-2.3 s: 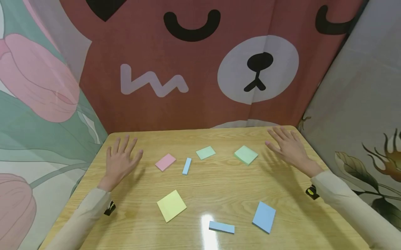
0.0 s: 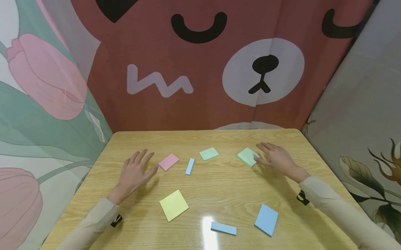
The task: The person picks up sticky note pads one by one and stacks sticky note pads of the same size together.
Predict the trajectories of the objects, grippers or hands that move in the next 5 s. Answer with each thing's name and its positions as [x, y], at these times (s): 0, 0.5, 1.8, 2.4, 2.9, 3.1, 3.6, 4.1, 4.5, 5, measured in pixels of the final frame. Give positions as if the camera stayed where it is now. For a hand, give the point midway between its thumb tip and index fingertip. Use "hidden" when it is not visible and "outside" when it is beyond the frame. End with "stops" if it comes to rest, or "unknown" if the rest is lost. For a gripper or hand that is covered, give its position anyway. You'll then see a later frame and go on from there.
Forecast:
left hand: [156, 160] [160, 165] [170, 179] [172, 186] [174, 194] [176, 197] [177, 199] [178, 201] stops
right hand: [259, 153] [256, 153] [252, 157] [251, 158] stops

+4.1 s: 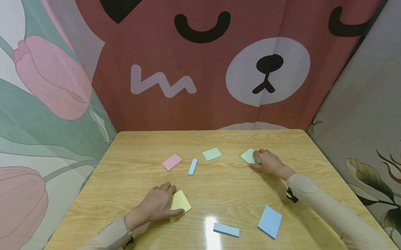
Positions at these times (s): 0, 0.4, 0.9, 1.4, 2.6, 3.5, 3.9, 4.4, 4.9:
yellow square sticky note pad: [177, 206] [177, 206] [177, 206] [177, 205] [180, 202] [188, 197] [191, 195] [197, 192] [202, 190]
left hand: [181, 201] [181, 203] [181, 204] [182, 204] [183, 200] [193, 197] [196, 196] [201, 193] [205, 191]

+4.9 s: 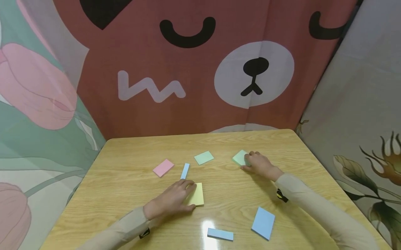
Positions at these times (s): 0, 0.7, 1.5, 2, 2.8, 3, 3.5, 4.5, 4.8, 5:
left hand: [197, 196] [198, 197] [195, 196] [189, 197] [186, 198] stops

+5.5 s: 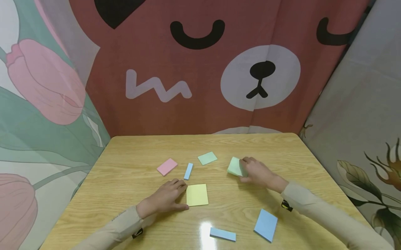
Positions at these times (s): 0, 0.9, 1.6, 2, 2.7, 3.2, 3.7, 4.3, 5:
green square sticky note pad: [237, 167] [229, 176] [221, 182] [218, 184] [212, 187] [207, 190] [203, 192] [200, 194] [198, 194]
right hand: [242, 170] [233, 178] [226, 183] [221, 185] [215, 189] [209, 192] [205, 193] [202, 195] [199, 195]

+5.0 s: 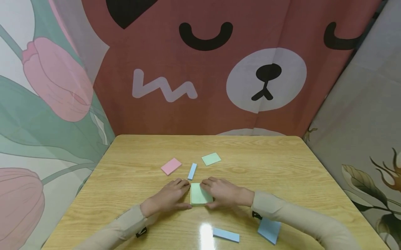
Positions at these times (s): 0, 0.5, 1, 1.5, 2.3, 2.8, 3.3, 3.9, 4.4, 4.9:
right hand: [204, 195] [203, 195] [203, 195] [202, 195] [202, 196] [204, 195] [206, 193] [210, 191] [213, 191] [218, 191]

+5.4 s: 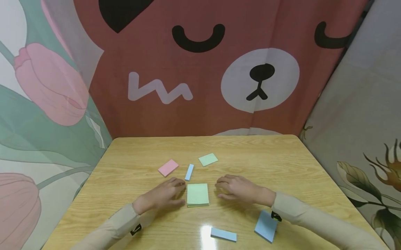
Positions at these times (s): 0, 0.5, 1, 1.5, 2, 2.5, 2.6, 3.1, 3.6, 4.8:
left hand: [187, 194] [186, 192] [184, 191] [184, 189] [184, 188] [182, 183] [182, 181] [178, 175] [173, 173] [171, 175]
right hand: [219, 191] [222, 193] [228, 196] [234, 201] [239, 205] [244, 209] [245, 211] [248, 215] [252, 217] [259, 224]

